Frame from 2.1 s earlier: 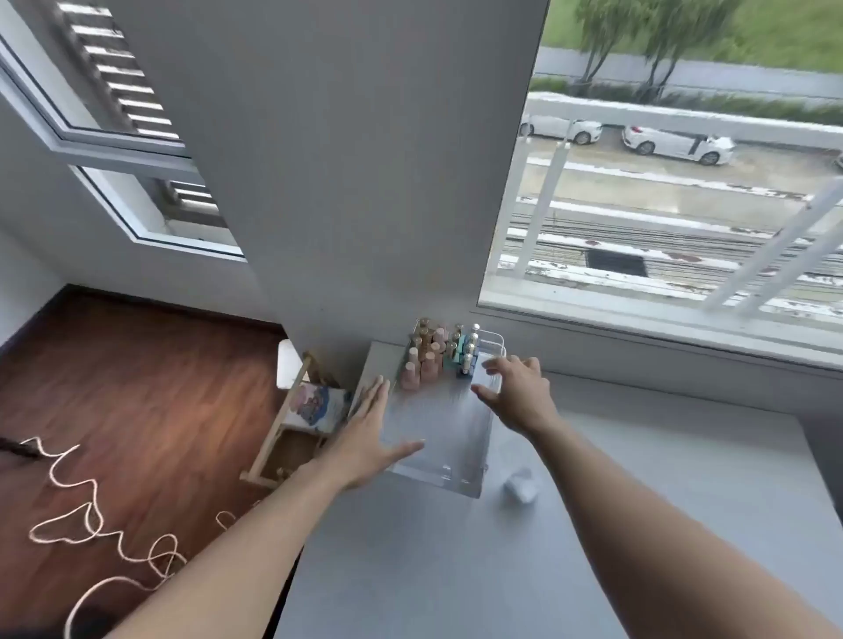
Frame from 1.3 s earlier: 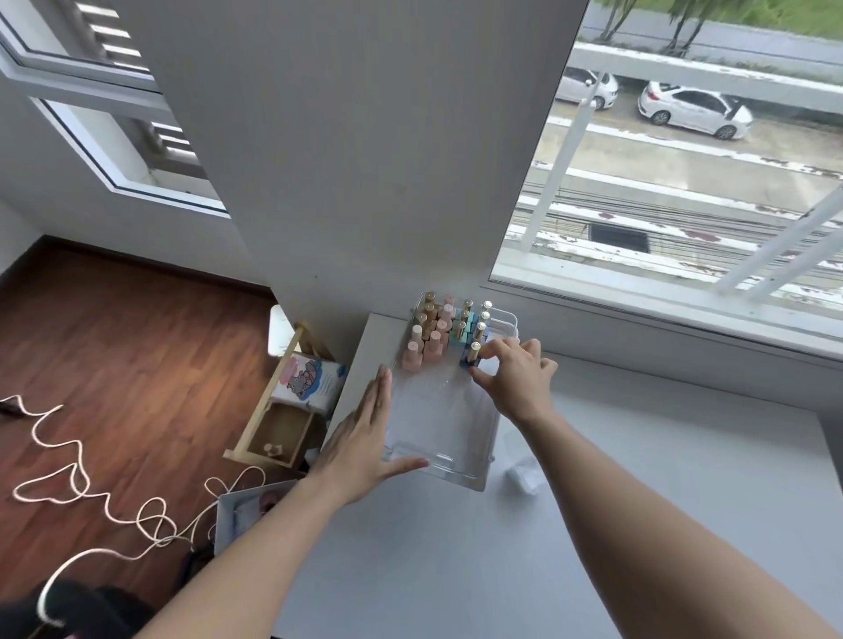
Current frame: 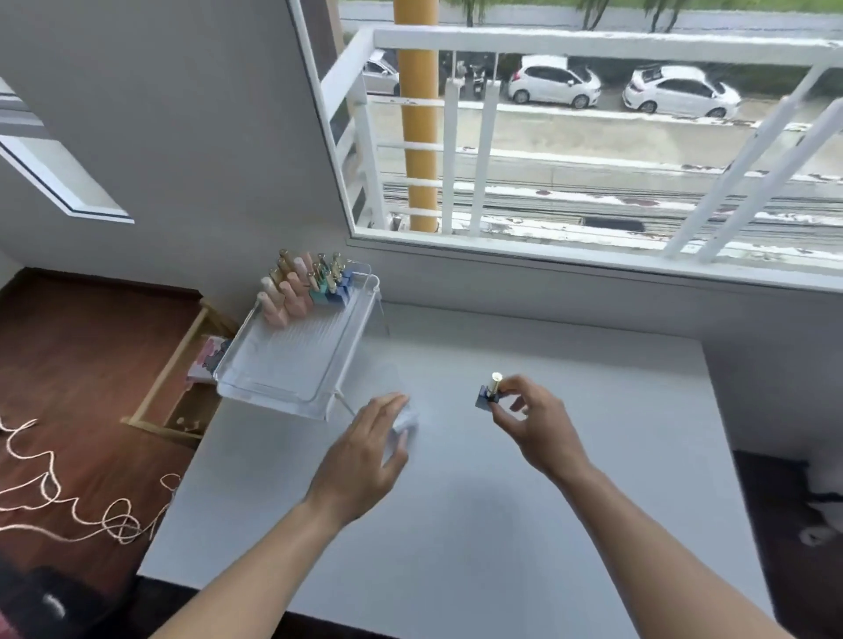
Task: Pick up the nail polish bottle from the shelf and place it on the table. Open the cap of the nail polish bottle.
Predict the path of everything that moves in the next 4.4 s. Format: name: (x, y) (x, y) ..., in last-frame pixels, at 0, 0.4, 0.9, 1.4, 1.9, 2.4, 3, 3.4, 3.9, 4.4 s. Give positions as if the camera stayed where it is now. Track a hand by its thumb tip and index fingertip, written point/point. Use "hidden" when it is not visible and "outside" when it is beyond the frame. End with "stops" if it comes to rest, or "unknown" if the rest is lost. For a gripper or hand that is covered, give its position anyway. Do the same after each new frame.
blue nail polish bottle: (486, 398) (489, 434) (480, 440) (472, 454) (469, 458) stops
gold nail polish cap with brush: (494, 382) (493, 420) (484, 429) (476, 442) (477, 446) (479, 460) stops
left hand: (402, 435)/(404, 398) (452, 454)/(452, 422) (463, 441)/(461, 406) (467, 453)/(469, 441) (466, 450)/(465, 443) (472, 459)/(470, 454) stops
right hand: (493, 410)/(493, 397) (494, 442)/(494, 433) (487, 444)/(489, 433) (481, 453)/(479, 442) (485, 456)/(489, 437) (485, 452)/(491, 450) (479, 459)/(491, 445) (480, 456)/(480, 442) (481, 456)/(484, 440) (482, 455)/(491, 440)

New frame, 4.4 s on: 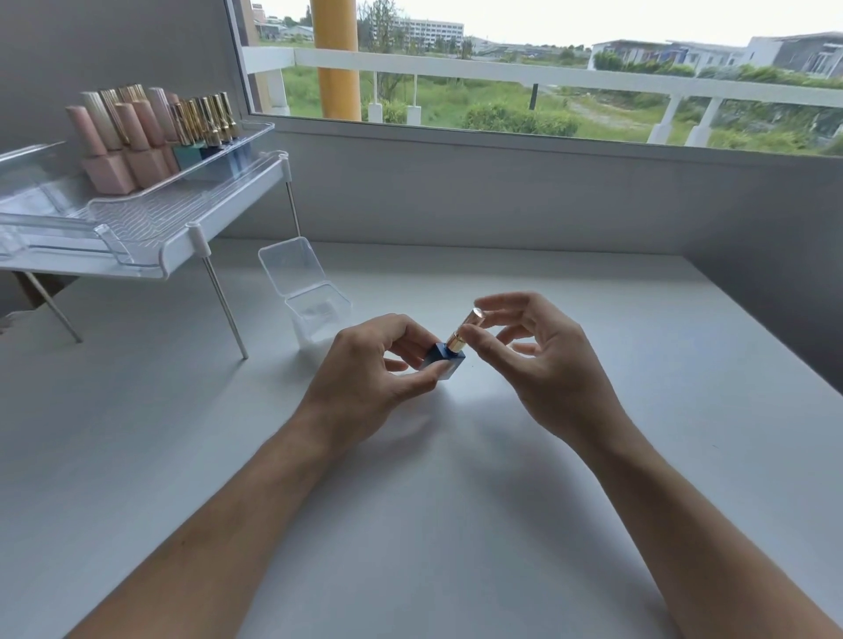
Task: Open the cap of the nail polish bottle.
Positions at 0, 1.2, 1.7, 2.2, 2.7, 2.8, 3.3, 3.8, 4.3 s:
gold nail polish cap with brush: (465, 329) (466, 326) (459, 317) (464, 317) (474, 306) (475, 304) (480, 298) (502, 291) (495, 355)
right hand: (470, 330)/(480, 308) (471, 335)/(475, 318) (467, 325)/(492, 297) (459, 324)/(487, 303) (477, 313)/(494, 295) (478, 310)/(495, 293) (484, 307)/(503, 289) (515, 291)/(517, 285) (488, 340)/(495, 355)

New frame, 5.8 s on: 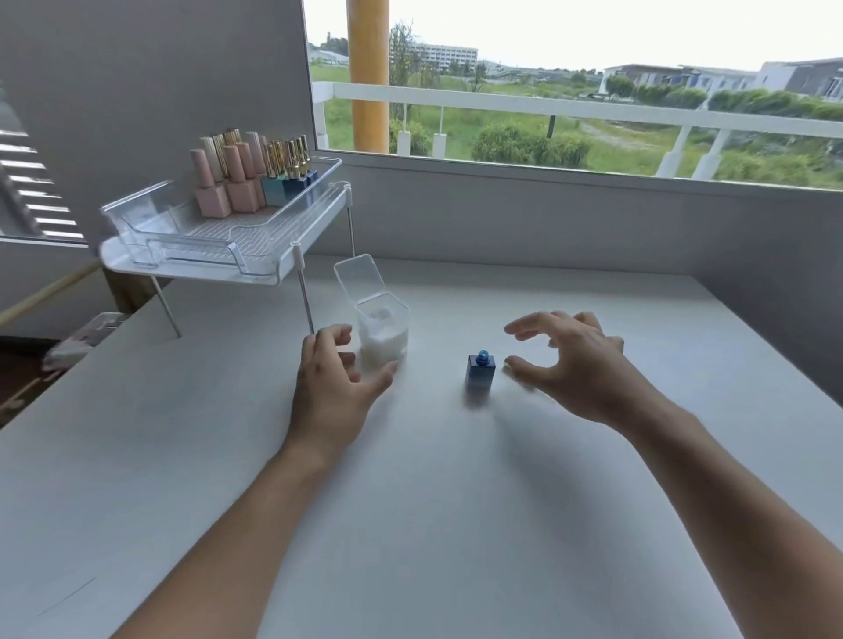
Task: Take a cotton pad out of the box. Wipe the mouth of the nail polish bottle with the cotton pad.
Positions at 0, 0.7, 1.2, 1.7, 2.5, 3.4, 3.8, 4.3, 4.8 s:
clear plastic box with flip lid: (382, 332) (388, 326) (397, 330) (392, 325) (409, 322) (393, 331) (384, 329) (387, 321) (387, 321)
white cotton pad: hidden hidden hidden hidden (410, 311) (424, 297) (433, 294) (457, 327) (464, 350)
left hand: (391, 365)/(352, 335) (397, 352)/(378, 309) (404, 355)/(388, 309) (404, 346)/(382, 303) (417, 346)/(396, 291) (413, 354)/(375, 318) (397, 351)/(364, 298) (418, 325)/(414, 309) (439, 346)/(437, 349)
right hand: (509, 357)/(507, 331) (402, 322)/(404, 326) (394, 311)/(403, 316) (405, 308)/(406, 312) (414, 293)/(414, 297) (448, 285)/(446, 294) (457, 283)/(458, 294) (482, 313)/(487, 325) (493, 339)/(485, 342)

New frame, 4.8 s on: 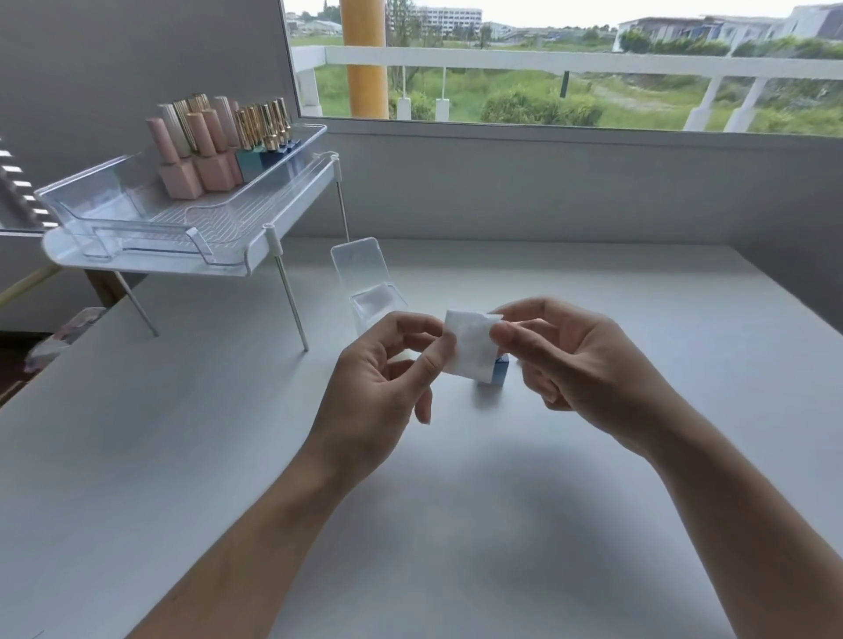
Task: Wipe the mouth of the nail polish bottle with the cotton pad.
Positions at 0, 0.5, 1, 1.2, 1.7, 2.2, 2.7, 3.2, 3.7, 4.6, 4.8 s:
blue nail polish bottle: (498, 372) (498, 372) (498, 372) (498, 372) (498, 372) (498, 372) (492, 366) (488, 360) (481, 358) (485, 366) (481, 360)
white cotton pad: (472, 345) (471, 348) (463, 354) (462, 353) (476, 354) (527, 320) (512, 344) (509, 346) (503, 353) (495, 340) (492, 344)
left hand: (441, 341)/(439, 344) (439, 345)/(442, 336) (421, 342)/(438, 349) (433, 348)/(434, 341) (448, 350)/(433, 328) (483, 366)/(460, 325) (490, 374)/(479, 364) (493, 367)/(477, 364) (491, 369)/(469, 364) (487, 381)/(483, 357) (483, 377)/(471, 359)
right hand: (506, 333)/(495, 334) (513, 333)/(502, 329) (509, 360)/(497, 357) (511, 364)/(502, 364) (492, 348)/(490, 350) (544, 325)/(538, 319) (521, 347)/(513, 342) (521, 355)/(500, 341) (514, 358)/(498, 346) (513, 341)/(502, 345) (510, 344)/(501, 347)

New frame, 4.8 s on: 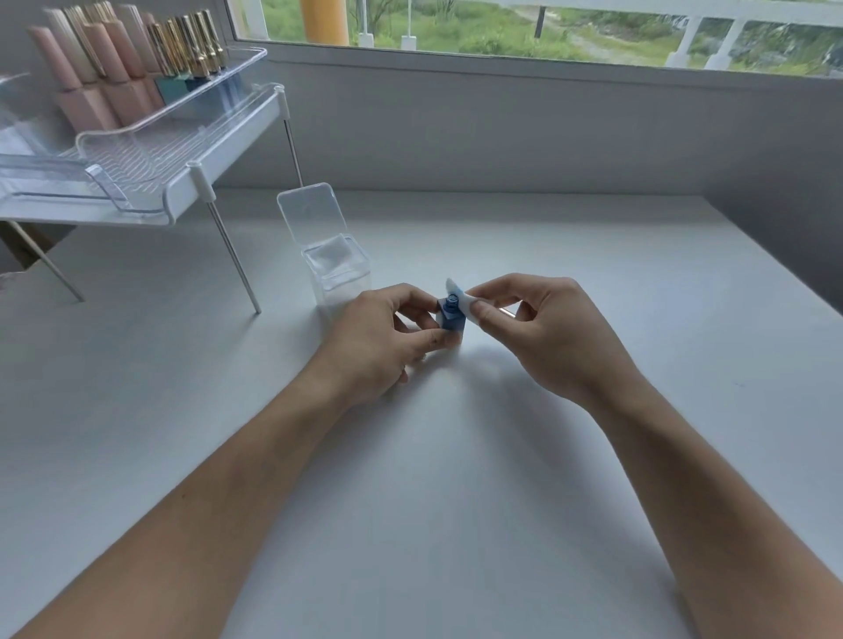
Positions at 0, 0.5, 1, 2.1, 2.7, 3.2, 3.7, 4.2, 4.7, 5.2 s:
white cotton pad: (462, 299) (478, 291) (459, 295) (454, 297) (460, 294) (457, 300) (464, 307) (464, 307) (470, 298) (467, 306)
left hand: (453, 336)/(441, 317) (462, 342)/(437, 308) (451, 328)/(438, 318) (464, 339)/(439, 319) (449, 335)/(443, 318) (461, 332)/(429, 329) (475, 342)/(428, 330) (455, 338)/(443, 314) (454, 344)/(446, 308) (455, 332)/(435, 322)
right hand: (481, 299)/(471, 303) (494, 286)/(487, 293) (481, 299)/(473, 303) (476, 306)/(469, 313) (483, 297)/(475, 300) (480, 302)/(469, 308) (474, 295)/(466, 307) (478, 296)/(464, 307) (486, 288)/(471, 297) (479, 293)/(466, 305)

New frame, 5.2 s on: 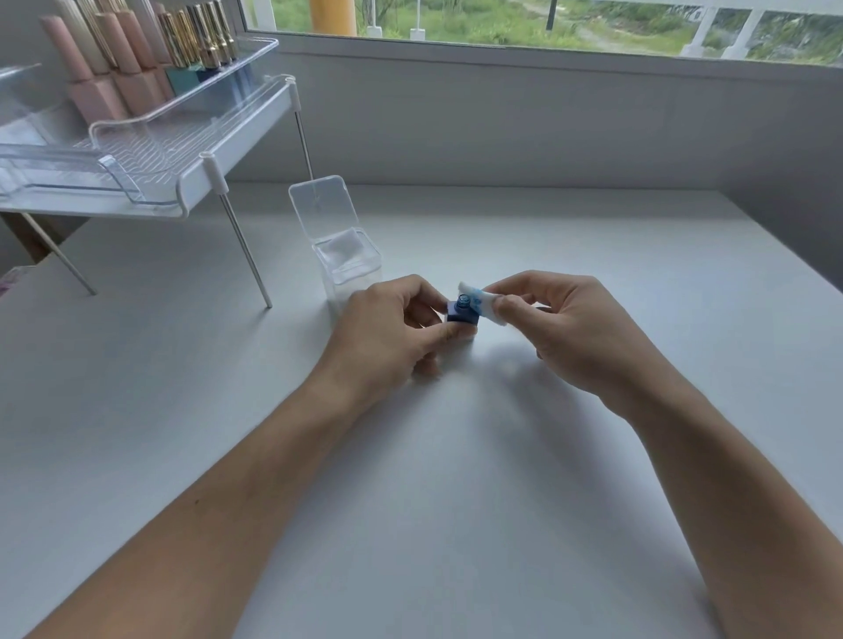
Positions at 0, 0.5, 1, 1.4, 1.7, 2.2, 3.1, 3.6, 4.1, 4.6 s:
white cotton pad: (482, 302) (488, 299) (483, 301) (484, 307) (482, 300) (486, 303) (477, 300) (467, 292) (497, 283) (551, 289)
left hand: (468, 328)/(448, 317) (474, 331)/(443, 321) (474, 332)/(463, 303) (475, 336)/(458, 313) (468, 337)/(466, 313) (469, 334)/(456, 324) (477, 346)/(449, 332) (476, 343)/(462, 321) (480, 340)/(454, 320) (483, 336)/(460, 314)
right hand: (495, 288)/(481, 300) (502, 289)/(486, 298) (504, 294)/(479, 297) (505, 297)/(479, 304) (501, 291)/(483, 300) (505, 293)/(487, 301) (496, 297)/(493, 306) (495, 296)/(486, 302) (524, 275)/(518, 281) (581, 282)/(577, 290)

